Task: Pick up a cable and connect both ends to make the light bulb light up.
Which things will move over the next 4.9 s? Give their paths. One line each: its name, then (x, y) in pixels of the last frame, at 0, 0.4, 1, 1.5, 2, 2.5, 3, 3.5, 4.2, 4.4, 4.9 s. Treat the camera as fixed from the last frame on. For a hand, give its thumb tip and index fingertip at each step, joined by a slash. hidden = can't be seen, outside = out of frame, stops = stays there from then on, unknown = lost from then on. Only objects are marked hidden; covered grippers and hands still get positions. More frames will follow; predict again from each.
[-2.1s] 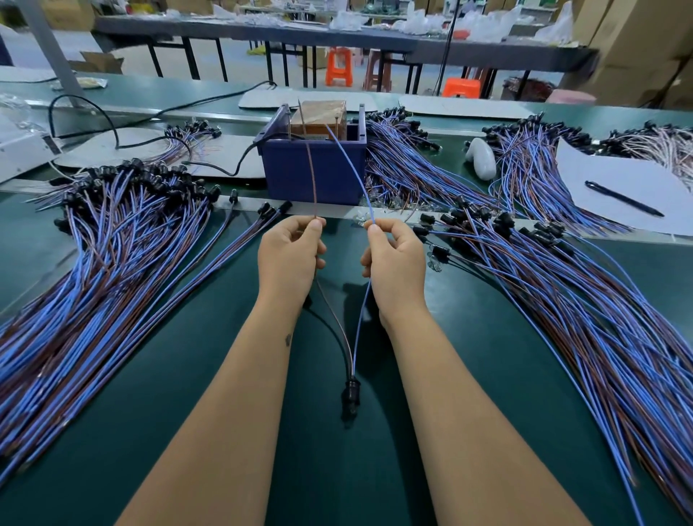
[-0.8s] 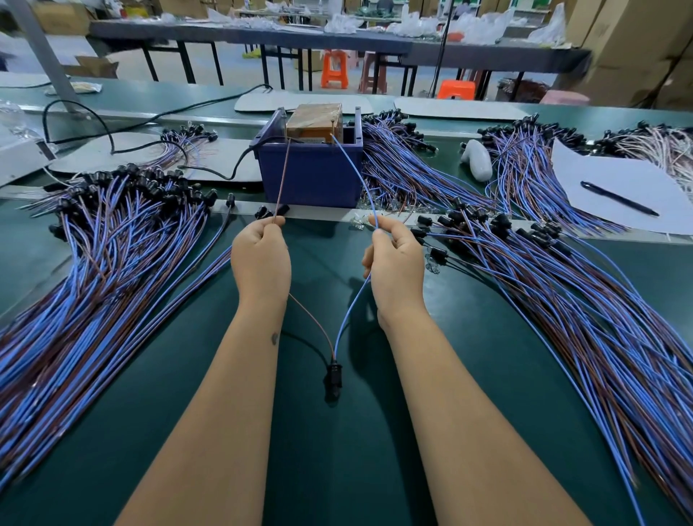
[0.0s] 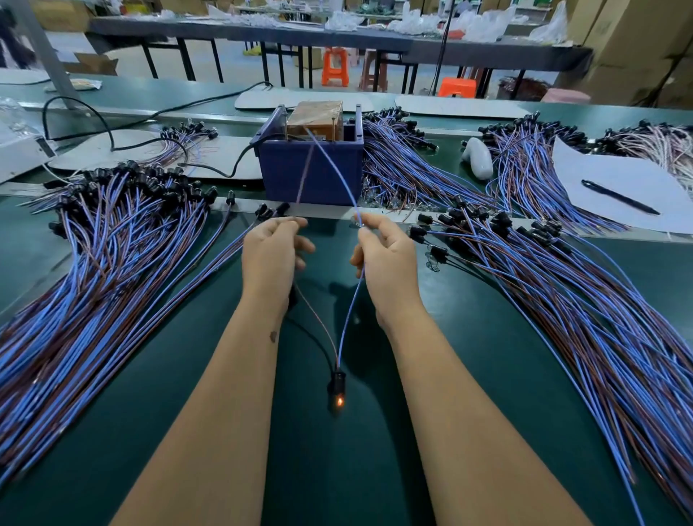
blue and brown cable with bulb socket: (362, 249) (330, 255) (400, 252) (499, 266) (552, 322) (552, 322) hidden hidden hidden hidden hidden
blue and brown cable with bulb socket: (182, 294) (182, 294) (182, 294) (182, 294) (182, 294) (182, 294) (192, 293) (215, 268) (364, 260) (374, 248) (352, 241)
left hand: (289, 227)/(305, 223) (317, 223)/(328, 225) (391, 271)/(394, 262) (418, 306)/(441, 301) (355, 252)/(369, 247) (273, 252)/(268, 234) (266, 252)/(259, 231) (261, 233)/(274, 225) (364, 235)/(352, 275) (351, 239)/(347, 266) (336, 232)/(350, 228)
right hand: (362, 233)/(351, 217) (335, 238)/(327, 245) (422, 219)/(406, 222) (474, 222)/(476, 245) (489, 246)/(503, 215) (349, 248)/(344, 245) (349, 253)/(339, 255) (353, 249)/(339, 256) (352, 234)/(341, 223) (360, 227)/(358, 214) (347, 241)/(340, 240)

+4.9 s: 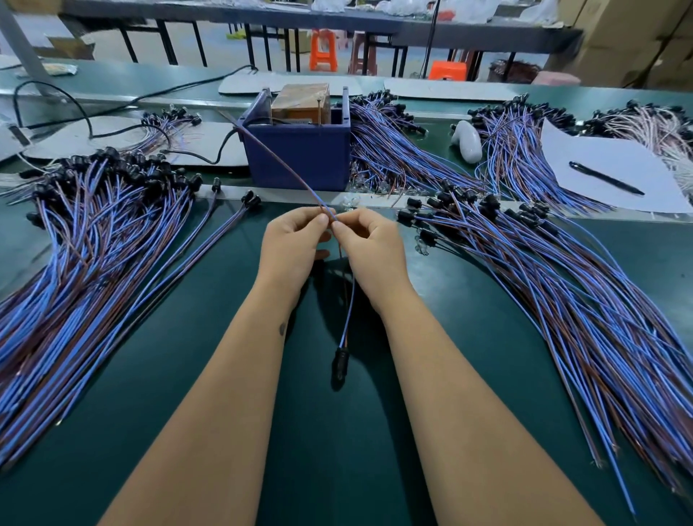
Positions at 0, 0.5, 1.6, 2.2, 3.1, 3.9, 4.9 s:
blue and brown cable with bulb socket: (337, 222) (353, 226) (356, 228) (351, 231) (350, 232) (351, 231) (328, 234)
left hand: (324, 217)/(338, 213) (293, 213)/(307, 211) (258, 213)/(269, 209) (255, 214)/(264, 210) (253, 214)/(261, 211) (250, 215)/(257, 212) (318, 206)/(327, 213)
right hand: (335, 226)/(328, 225) (351, 217)/(346, 220) (359, 226)/(350, 224) (353, 226)/(344, 228) (352, 227)/(340, 225) (354, 224)/(341, 222) (328, 224)/(314, 220)

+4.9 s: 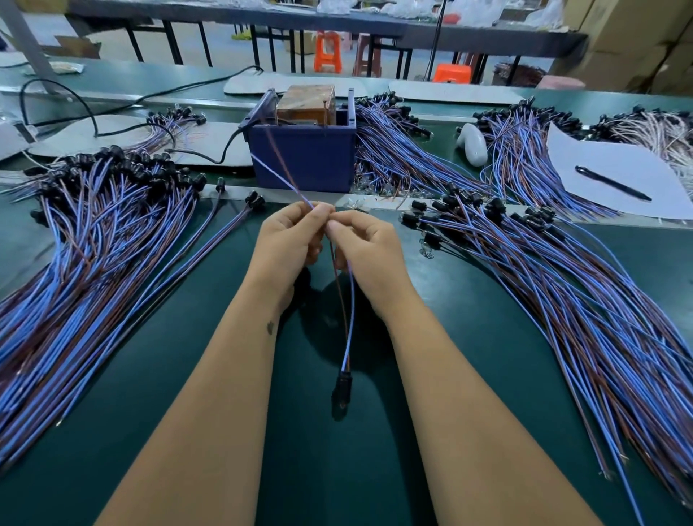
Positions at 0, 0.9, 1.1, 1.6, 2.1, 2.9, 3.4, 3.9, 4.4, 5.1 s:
blue and brown cable with bulb socket: (334, 236) (410, 267) (418, 271) (557, 308) (546, 296) stops
blue and brown cable with bulb socket: (166, 283) (166, 283) (166, 283) (166, 283) (166, 283) (179, 287) (227, 215) (359, 251) (344, 230) (317, 233)
left hand: (323, 207)/(332, 215) (395, 282)/(400, 279) (398, 291)/(409, 287) (473, 309)/(481, 304) (292, 244)/(290, 238) (247, 235)/(249, 235) (284, 192)/(289, 183) (368, 280)/(364, 296) (354, 257)/(342, 257) (319, 221)/(323, 226)
right hand: (333, 225)/(319, 222) (406, 208)/(392, 216) (404, 217)/(388, 227) (513, 221)/(510, 210) (318, 243)/(313, 232) (301, 249)/(290, 252) (333, 212)/(306, 222) (345, 207)/(332, 206) (338, 216)/(338, 193) (313, 240)/(320, 222)

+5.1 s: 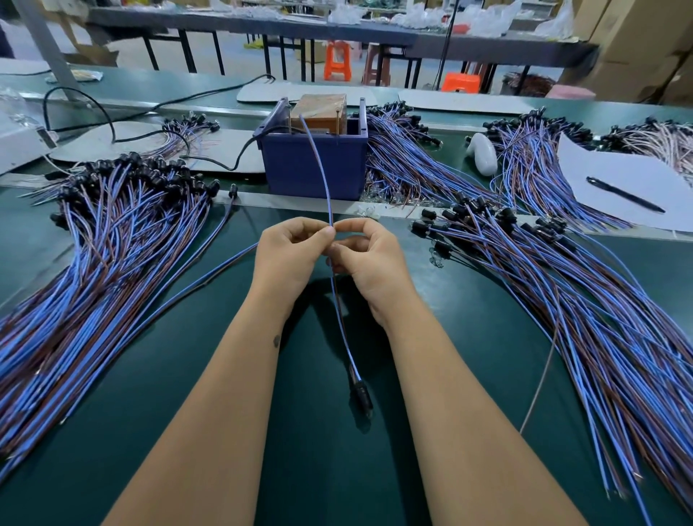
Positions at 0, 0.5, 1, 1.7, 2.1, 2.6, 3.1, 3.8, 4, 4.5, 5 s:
blue and brown cable with bulb socket: (330, 241) (327, 240) (308, 243) (295, 244) (285, 243) (279, 242) (273, 241) (280, 242) (322, 239) (320, 224) (434, 257)
left hand: (330, 228)/(334, 234) (321, 225)/(327, 228) (302, 221)/(312, 225) (287, 223)/(298, 225) (279, 223)/(291, 222) (271, 221)/(284, 221) (265, 218)/(276, 216) (274, 220)/(285, 219) (317, 222)/(326, 223) (295, 211)/(298, 219) (420, 285)/(430, 262)
right hand: (325, 247)/(332, 230) (343, 242)/(337, 229) (361, 233)/(354, 227) (358, 234)/(352, 227) (356, 234)/(351, 227) (355, 235)/(351, 227) (359, 234)/(354, 225) (359, 233)/(354, 221) (338, 240)/(328, 230) (320, 228)/(315, 202) (440, 208)/(419, 215)

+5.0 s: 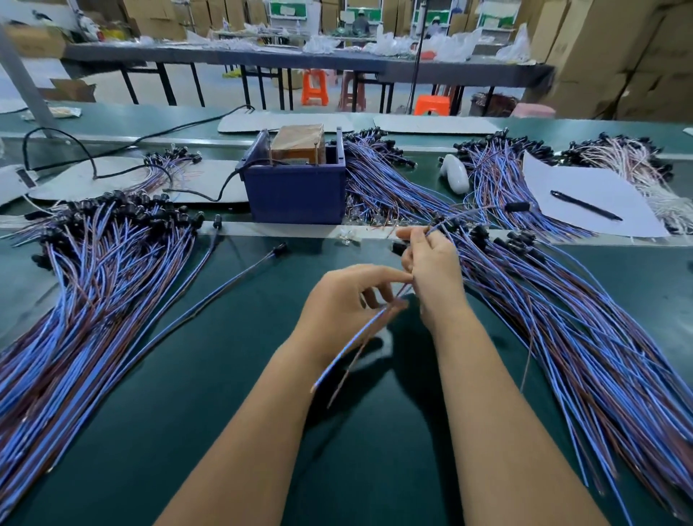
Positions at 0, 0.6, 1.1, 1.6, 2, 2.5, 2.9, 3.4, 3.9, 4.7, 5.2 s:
blue and brown cable with bulb socket: (415, 277) (536, 322) hidden hidden hidden hidden hidden hidden hidden hidden hidden
blue and brown cable with bulb socket: (166, 330) (166, 330) (194, 319) (305, 260) (350, 283) (320, 272) (328, 275) (304, 273) (280, 275) (269, 274) (266, 274)
left hand: (403, 305)/(411, 282) (331, 273)/(339, 261) (260, 276)/(264, 266) (315, 236)/(341, 262) (354, 273)/(343, 306) (319, 263)/(334, 264) (322, 281)/(336, 292) (298, 259)/(314, 260) (273, 257)/(293, 256) (261, 262)/(278, 264) (254, 260)/(274, 257)
right hand: (417, 229)/(398, 237) (466, 248)/(500, 213) (321, 272)/(315, 268) (365, 238)/(331, 245) (331, 264)/(334, 249) (322, 268)/(320, 262) (323, 269)/(331, 271) (323, 277)/(316, 275) (355, 255)/(350, 256) (364, 255)/(358, 255) (364, 255)/(359, 255)

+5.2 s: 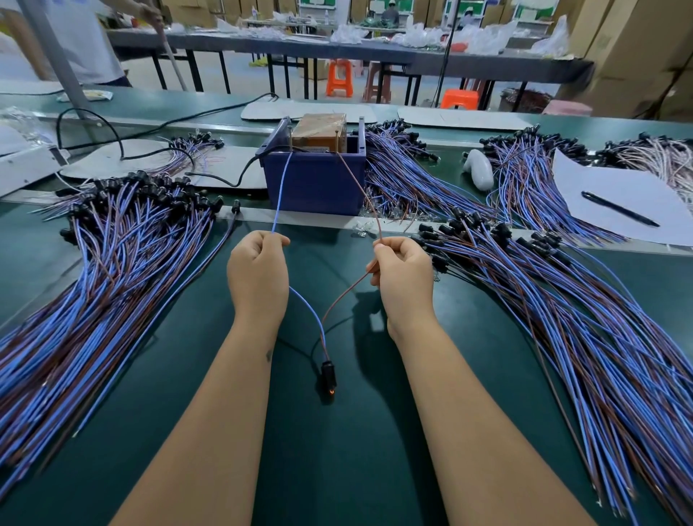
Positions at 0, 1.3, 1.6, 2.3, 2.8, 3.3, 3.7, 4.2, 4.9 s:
blue and brown cable with bulb socket: (279, 260) (323, 262) (360, 238) (594, 350) hidden hidden hidden hidden hidden
blue and brown cable with bulb socket: (179, 294) (179, 294) (179, 294) (179, 294) (179, 294) (190, 289) (259, 223) (334, 279) (341, 278)
left hand: (269, 246)/(289, 245) (314, 231)/(321, 231) (345, 240)/(343, 237) (465, 332)/(484, 333) (251, 274)/(266, 261) (227, 271)/(230, 257) (282, 221)/(294, 215) (328, 234)/(313, 275) (344, 259)/(350, 236)
right hand: (379, 247)/(374, 247) (340, 260)/(329, 234) (386, 225)/(363, 221) (531, 252)/(551, 241) (344, 269)/(342, 264) (336, 269)/(329, 265) (369, 238)/(358, 211) (345, 243)/(320, 247) (345, 252)/(333, 256)

